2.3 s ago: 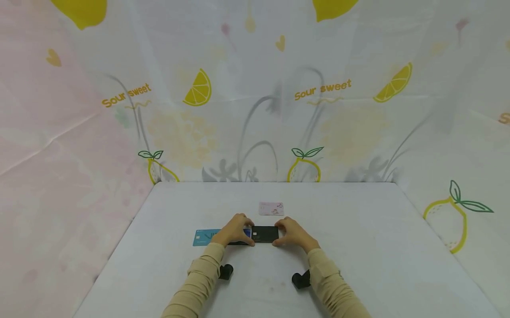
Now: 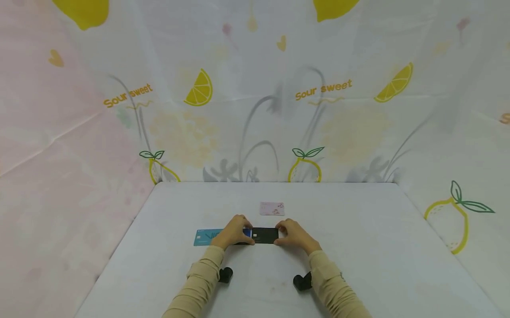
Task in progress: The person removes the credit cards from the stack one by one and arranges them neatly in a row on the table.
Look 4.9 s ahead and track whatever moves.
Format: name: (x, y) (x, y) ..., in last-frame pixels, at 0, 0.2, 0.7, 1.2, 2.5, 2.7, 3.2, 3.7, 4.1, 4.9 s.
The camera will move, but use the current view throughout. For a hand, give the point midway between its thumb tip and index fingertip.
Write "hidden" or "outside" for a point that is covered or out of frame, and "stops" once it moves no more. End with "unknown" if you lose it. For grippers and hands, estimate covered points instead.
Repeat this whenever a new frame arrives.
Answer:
left hand: (249, 238) (249, 238) (250, 237) (250, 239) (257, 223) (258, 218) (260, 210) stops
right hand: (272, 238) (273, 238) (273, 238) (274, 238) (274, 225) (275, 220) (278, 210) (279, 205) (278, 206) (276, 210)

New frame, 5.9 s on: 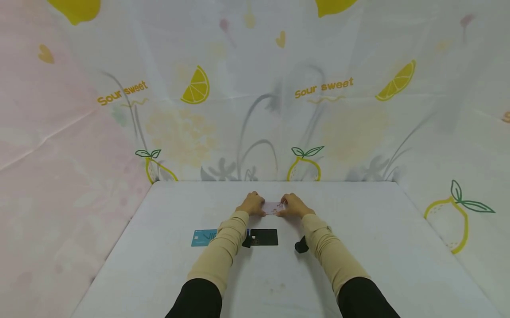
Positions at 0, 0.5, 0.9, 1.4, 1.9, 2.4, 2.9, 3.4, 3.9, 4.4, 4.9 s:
pale pink floral credit card: (273, 208) (273, 208) (272, 208) (272, 207) (270, 207) (274, 203) (278, 206) (283, 211) (289, 217) (294, 222) (294, 230)
left hand: (260, 209) (261, 209) (261, 209) (261, 208) (260, 208) (262, 205) (266, 209) (269, 214) (274, 220) (279, 225) (280, 232)
right hand: (276, 210) (276, 210) (277, 210) (275, 206) (274, 209) (278, 205) (283, 207) (289, 212) (295, 218) (299, 224) (300, 232)

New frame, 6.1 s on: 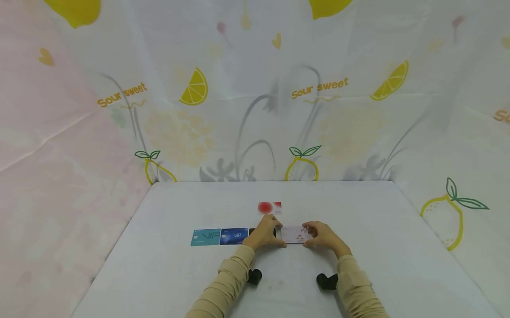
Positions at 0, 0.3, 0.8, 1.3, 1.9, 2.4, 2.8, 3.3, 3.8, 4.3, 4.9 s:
right hand: (300, 237) (300, 237) (299, 239) (298, 239) (294, 241) stops

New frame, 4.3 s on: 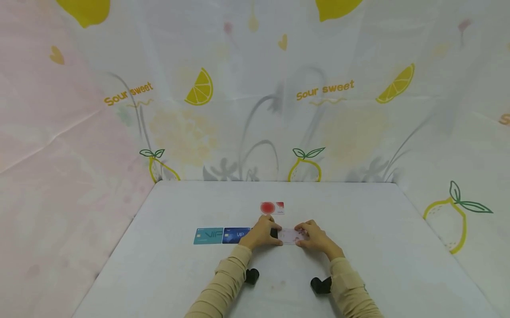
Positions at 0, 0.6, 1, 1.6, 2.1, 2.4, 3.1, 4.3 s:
left hand: (278, 238) (277, 238) (277, 238) (277, 239) (273, 223) (267, 212) stops
right hand: (292, 239) (294, 238) (296, 239) (295, 239) (290, 221) (284, 212) (278, 209) (278, 210)

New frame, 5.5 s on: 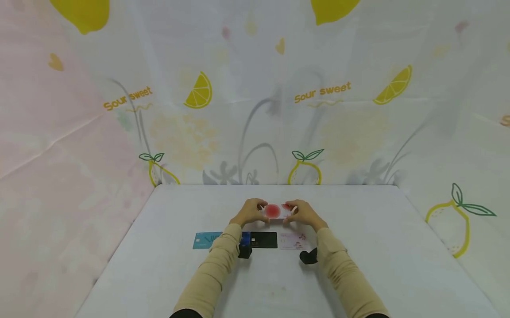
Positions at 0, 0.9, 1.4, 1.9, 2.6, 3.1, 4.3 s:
red and white credit card: (277, 211) (284, 212) (293, 218) (306, 224) (319, 229) (324, 237) (320, 244)
left hand: (264, 214) (271, 215) (279, 220) (292, 227) (305, 232) (309, 240) (303, 247)
right hand: (281, 213) (290, 213) (299, 218) (311, 225) (324, 231) (329, 240) (324, 245)

